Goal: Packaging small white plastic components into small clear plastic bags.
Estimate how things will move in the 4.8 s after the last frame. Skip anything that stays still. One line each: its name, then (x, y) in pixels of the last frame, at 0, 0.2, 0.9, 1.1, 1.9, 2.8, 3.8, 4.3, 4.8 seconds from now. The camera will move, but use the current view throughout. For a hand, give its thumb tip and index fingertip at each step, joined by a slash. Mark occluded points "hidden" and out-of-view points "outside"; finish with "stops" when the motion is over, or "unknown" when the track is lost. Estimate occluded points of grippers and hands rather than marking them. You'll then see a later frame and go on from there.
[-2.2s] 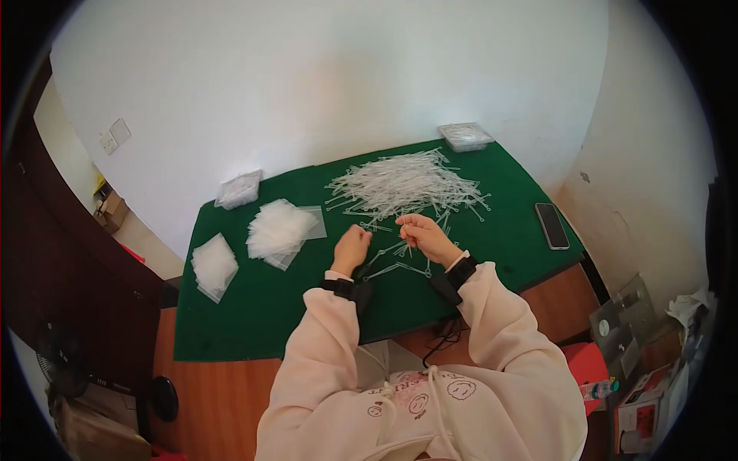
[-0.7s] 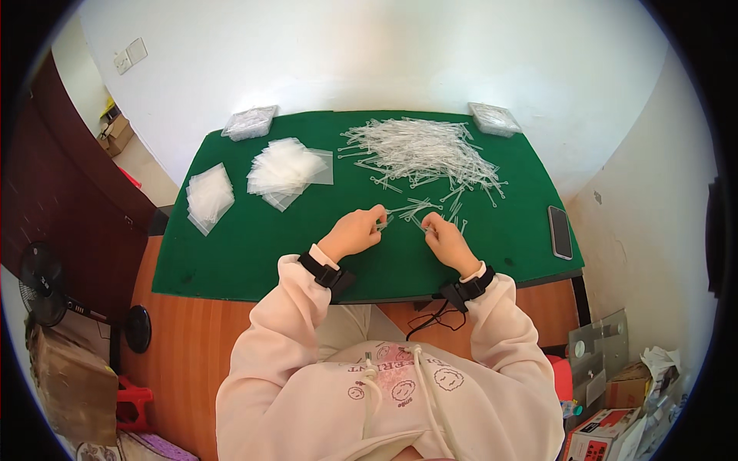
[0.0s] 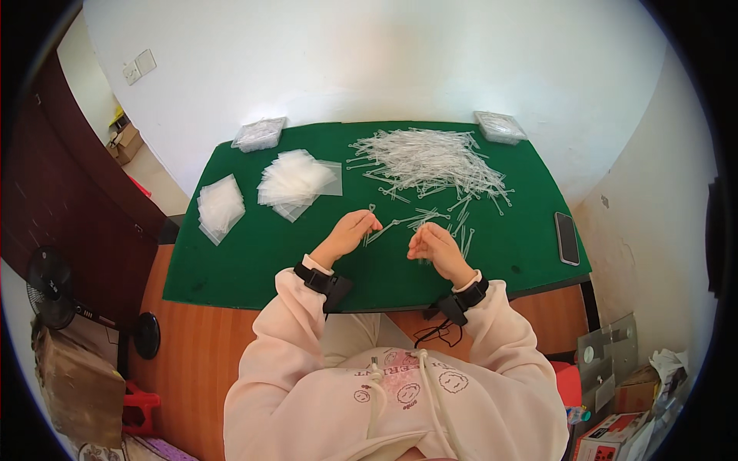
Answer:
bunch of white plastic loop pins: (417, 242) (415, 243) (449, 234) (445, 239) (361, 213) (343, 201) (356, 221) (362, 214) (358, 214)
small clear zip bag: (322, 179) (322, 179) (322, 179) (322, 179) (322, 179) (322, 179) (329, 178) (332, 192) (322, 230)
left hand: (374, 217)/(374, 227) (376, 218)/(380, 230) (386, 218)/(381, 220) (391, 227)/(384, 225) (325, 198)/(334, 205) (345, 196)/(347, 192) (323, 193)/(323, 187) (315, 199)/(314, 199) (324, 241)/(323, 219)
right hand: (422, 229)/(417, 237) (418, 230)/(412, 234) (453, 221)/(455, 224) (446, 240)/(446, 238) (358, 197)/(354, 207) (347, 206)/(341, 202) (356, 200)/(352, 200) (362, 192)/(360, 184) (346, 205)/(348, 203)

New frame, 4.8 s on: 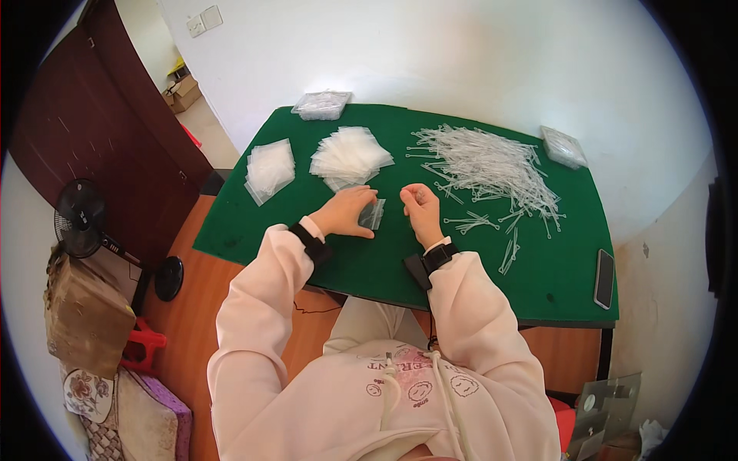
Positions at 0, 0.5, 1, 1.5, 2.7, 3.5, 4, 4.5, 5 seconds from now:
bunch of white plastic loop pins: (408, 205) (403, 204) (409, 200) (406, 204) (383, 185) (380, 191) (388, 196) (404, 225) (399, 242)
small clear zip bag: (369, 213) (374, 198) (395, 207) (392, 210) (380, 192) (381, 198) (388, 200) (403, 216) (398, 236)
left hand: (369, 224)/(372, 202) (381, 221)/(379, 190) (401, 225)/(408, 193) (407, 227)/(414, 189) (401, 200)/(391, 183) (402, 200)/(382, 173) (407, 217)/(378, 164) (399, 214)/(399, 213) (395, 212)/(395, 217)
right hand: (399, 193)/(400, 191) (396, 196)/(398, 200) (399, 198)/(403, 196) (396, 202)/(403, 202) (384, 146)/(382, 164) (391, 200)/(392, 194) (397, 201)/(398, 198) (411, 199)/(411, 199) (405, 205)/(405, 212)

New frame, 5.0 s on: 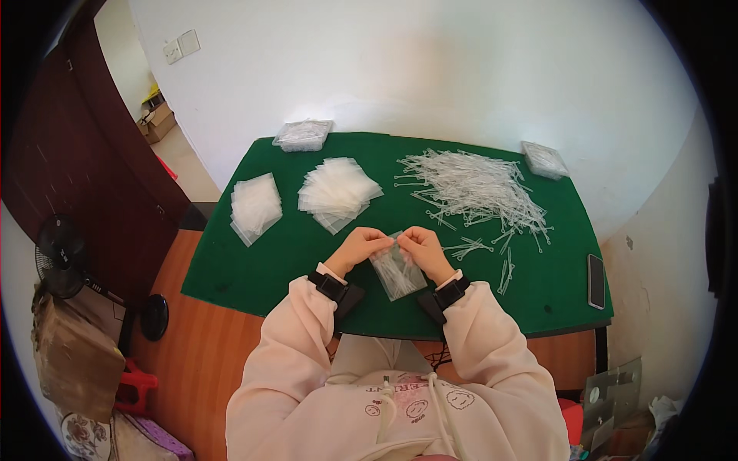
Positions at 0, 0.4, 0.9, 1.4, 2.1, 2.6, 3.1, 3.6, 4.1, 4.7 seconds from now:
left hand: (390, 246)/(390, 250) (389, 247)/(388, 250) (385, 245)/(383, 243) (387, 244)/(384, 242) (386, 246)/(383, 245) (390, 248)/(387, 245) (389, 248)/(387, 245) (381, 241)/(376, 239) (387, 248)/(382, 246) (383, 237)/(387, 235)

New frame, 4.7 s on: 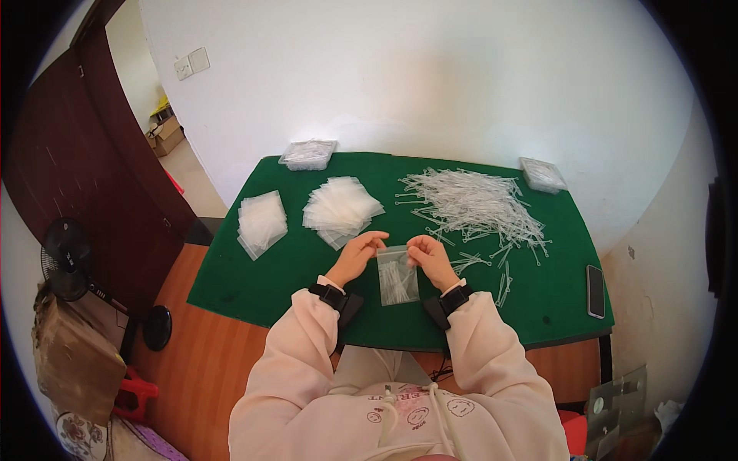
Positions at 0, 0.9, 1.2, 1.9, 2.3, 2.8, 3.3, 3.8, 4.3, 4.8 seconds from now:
bunch of white plastic loop pins: (397, 280) (396, 291) (398, 293) (392, 281) (396, 291) (385, 293) (398, 288) (399, 284) (394, 284) (398, 289)
small clear zip bag: (397, 275) (395, 287) (397, 288) (392, 276) (396, 287) (385, 288) (398, 283) (399, 279) (394, 280) (398, 284)
left hand: (384, 252)/(388, 250) (391, 260)/(391, 265) (392, 260)/(390, 260) (382, 255)/(380, 254) (388, 262)/(387, 259) (391, 264)/(388, 261) (385, 262)/(382, 260) stops
right hand: (409, 250)/(408, 248) (398, 258)/(400, 262) (398, 257)/(400, 260) (405, 255)/(408, 256) (401, 262)/(404, 261) (398, 263)/(401, 261) (402, 262)/(404, 261) (410, 257)/(413, 255) (407, 258)/(410, 256) (403, 263)/(405, 261)

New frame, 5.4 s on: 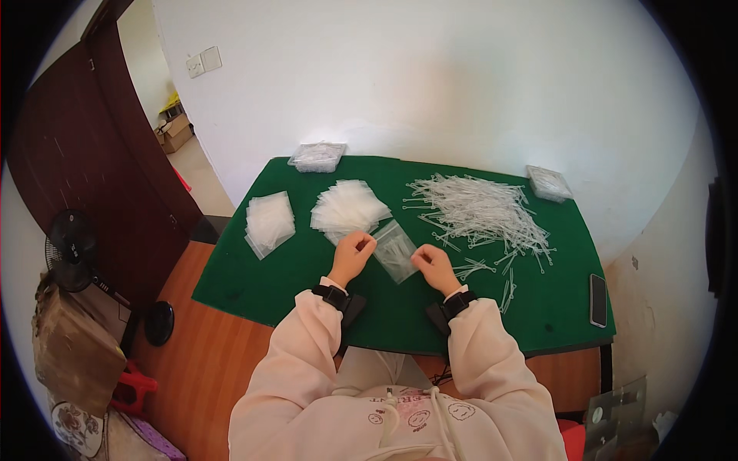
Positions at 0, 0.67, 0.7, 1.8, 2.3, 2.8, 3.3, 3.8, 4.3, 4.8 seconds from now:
bunch of white plastic loop pins: (395, 254) (399, 256) (398, 253) (400, 257) (396, 298) (388, 271) (391, 264) (261, 241) (274, 225) (274, 229)
small clear zip bag: (395, 251) (398, 253) (397, 251) (399, 255) (395, 293) (387, 269) (390, 261) (261, 240) (274, 224) (274, 229)
left hand: (374, 245)/(372, 246) (378, 244)/(380, 248) (376, 243)/(378, 245) (381, 246)/(383, 246) (394, 267)/(391, 274) (382, 248)/(382, 254) (369, 241)/(370, 245) (258, 241)/(243, 233) (284, 242)/(262, 217) (394, 254)/(391, 225)
right hand: (412, 260)/(416, 258) (423, 250)/(420, 245) (422, 250)/(419, 242) (421, 246)/(419, 251) (400, 272)/(403, 274) (403, 268)/(406, 273) (413, 255)/(415, 260) (409, 256)/(411, 262) (406, 262)/(410, 265) (439, 268)/(440, 254)

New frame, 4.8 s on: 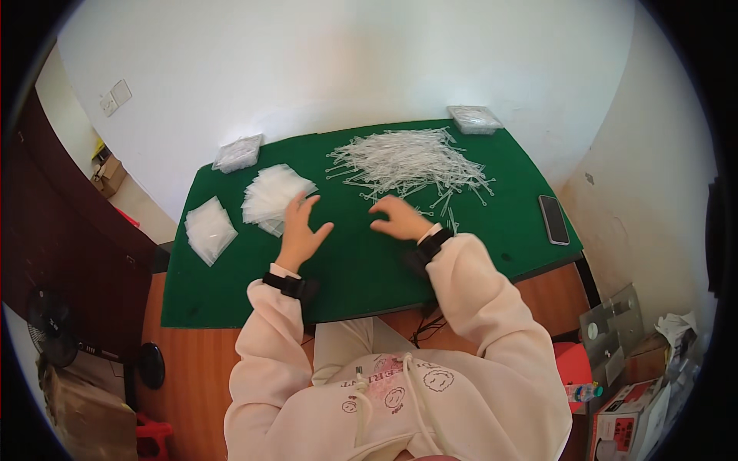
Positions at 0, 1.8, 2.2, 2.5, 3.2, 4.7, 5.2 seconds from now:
loose handful of white plastic loop pins: hidden (388, 225) (384, 233) (386, 230) (399, 225) (406, 233) (396, 242)
left hand: (327, 225)/(315, 197) (337, 233)/(336, 229) (340, 235)/(341, 227) (360, 247)/(365, 232) (379, 247)/(372, 220) (399, 262)/(393, 230) (387, 286)/(386, 250)
right hand: (377, 227)/(375, 213) (390, 250)/(382, 226) (403, 265)/(400, 231) (402, 262)/(403, 228) (418, 243)/(428, 208) (415, 279)/(421, 242) (409, 278)/(413, 240)

